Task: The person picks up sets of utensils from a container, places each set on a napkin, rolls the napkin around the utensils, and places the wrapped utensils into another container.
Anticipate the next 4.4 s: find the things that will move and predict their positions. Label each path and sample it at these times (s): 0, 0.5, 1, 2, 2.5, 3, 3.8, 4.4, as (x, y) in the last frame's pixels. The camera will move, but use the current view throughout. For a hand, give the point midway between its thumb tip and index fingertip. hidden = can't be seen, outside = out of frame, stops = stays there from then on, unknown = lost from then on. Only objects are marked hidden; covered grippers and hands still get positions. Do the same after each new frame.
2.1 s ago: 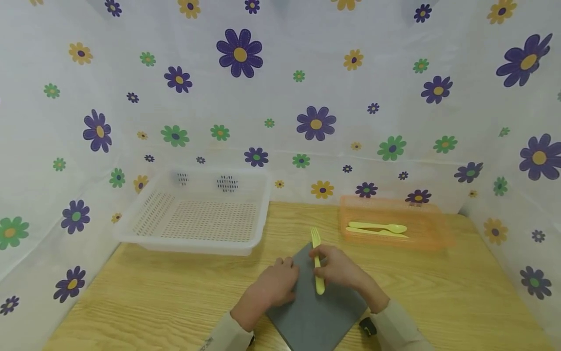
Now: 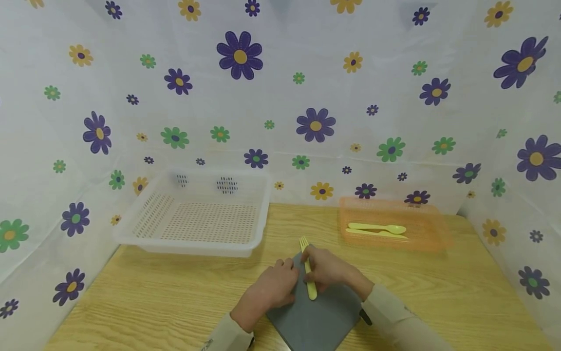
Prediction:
right hand: (293, 264) (289, 269) (287, 270) (291, 277) (290, 277) (290, 275) (291, 277) (299, 276)

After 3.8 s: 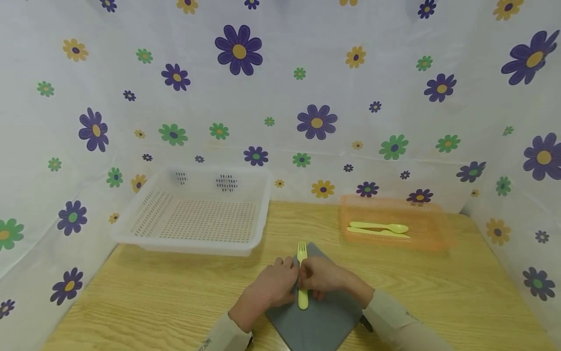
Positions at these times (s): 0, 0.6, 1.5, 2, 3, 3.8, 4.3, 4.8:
yellow plastic fork: (302, 276) (303, 278) (307, 286) stops
left hand: (284, 280) (285, 278) (296, 272) (308, 262) (331, 215) (333, 223) stops
right hand: (292, 277) (300, 276) (313, 281) (320, 277) (361, 219) unknown

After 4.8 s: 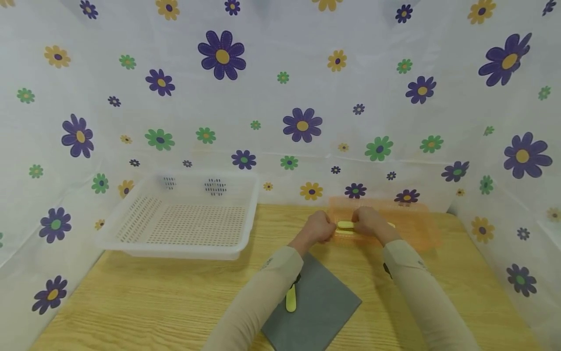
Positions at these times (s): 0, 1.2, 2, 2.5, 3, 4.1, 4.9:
yellow plastic spoon: (365, 225) (363, 216) (365, 200) (357, 203) (355, 209) (346, 214) (325, 233)
left hand: (319, 227) (319, 227) (318, 226) (312, 226) (305, 230) (268, 261) (263, 272)
right hand: (341, 222) (338, 214) (342, 208) (336, 209) (336, 215) (326, 223) (309, 240)

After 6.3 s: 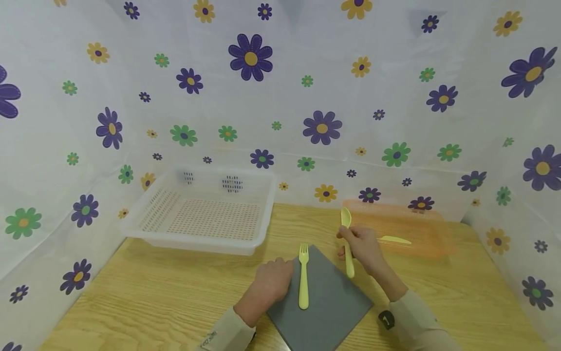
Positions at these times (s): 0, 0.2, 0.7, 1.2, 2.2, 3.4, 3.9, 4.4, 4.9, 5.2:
yellow plastic spoon: (347, 243) (342, 244) (329, 255) (316, 266) (312, 272) stops
left hand: (278, 269) (278, 268) (277, 268) (278, 269) (278, 269) (285, 271) (283, 271) (283, 271) (295, 268) (308, 256)
right hand: (327, 229) (324, 232) (315, 248) (305, 260) (303, 268) (305, 272) (308, 274) (316, 274) (326, 271) (335, 260)

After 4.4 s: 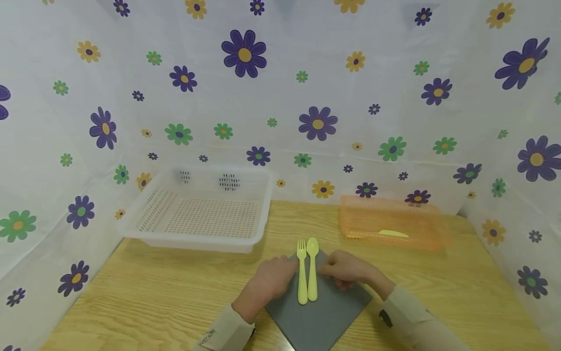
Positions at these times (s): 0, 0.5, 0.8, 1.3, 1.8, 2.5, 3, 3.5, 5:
yellow plastic knife: (379, 233) (379, 233) (379, 233) hidden hidden (370, 231) (371, 226) (373, 226) (370, 222)
left hand: (282, 268) (293, 264) (306, 252) (318, 241) (326, 232) (331, 216) (330, 221) (327, 224) (327, 225)
right hand: (315, 270) (324, 267) (333, 256) (359, 228) (359, 220) (357, 222) (354, 224) (354, 222) (355, 218)

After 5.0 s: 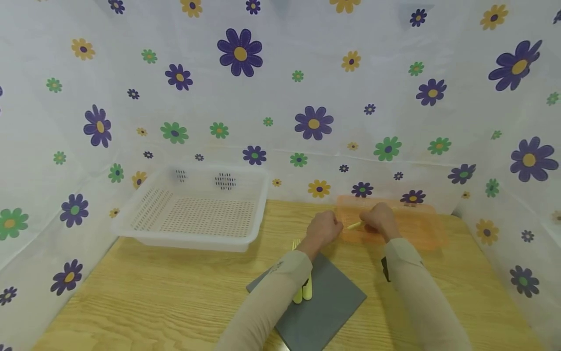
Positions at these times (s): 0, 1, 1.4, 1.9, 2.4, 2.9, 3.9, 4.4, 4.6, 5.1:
yellow plastic knife: (366, 221) (356, 215) (349, 221) (339, 233) (333, 239) (332, 244) (327, 261) (321, 267) (320, 270) (319, 272)
left hand: (323, 224) (322, 224) (316, 224) (304, 231) (291, 240) (286, 250) (282, 271) stops
right hand: (351, 218) (341, 210) (333, 218) (321, 233) (316, 239) (317, 244) (311, 263) (305, 268) (305, 268) (306, 275)

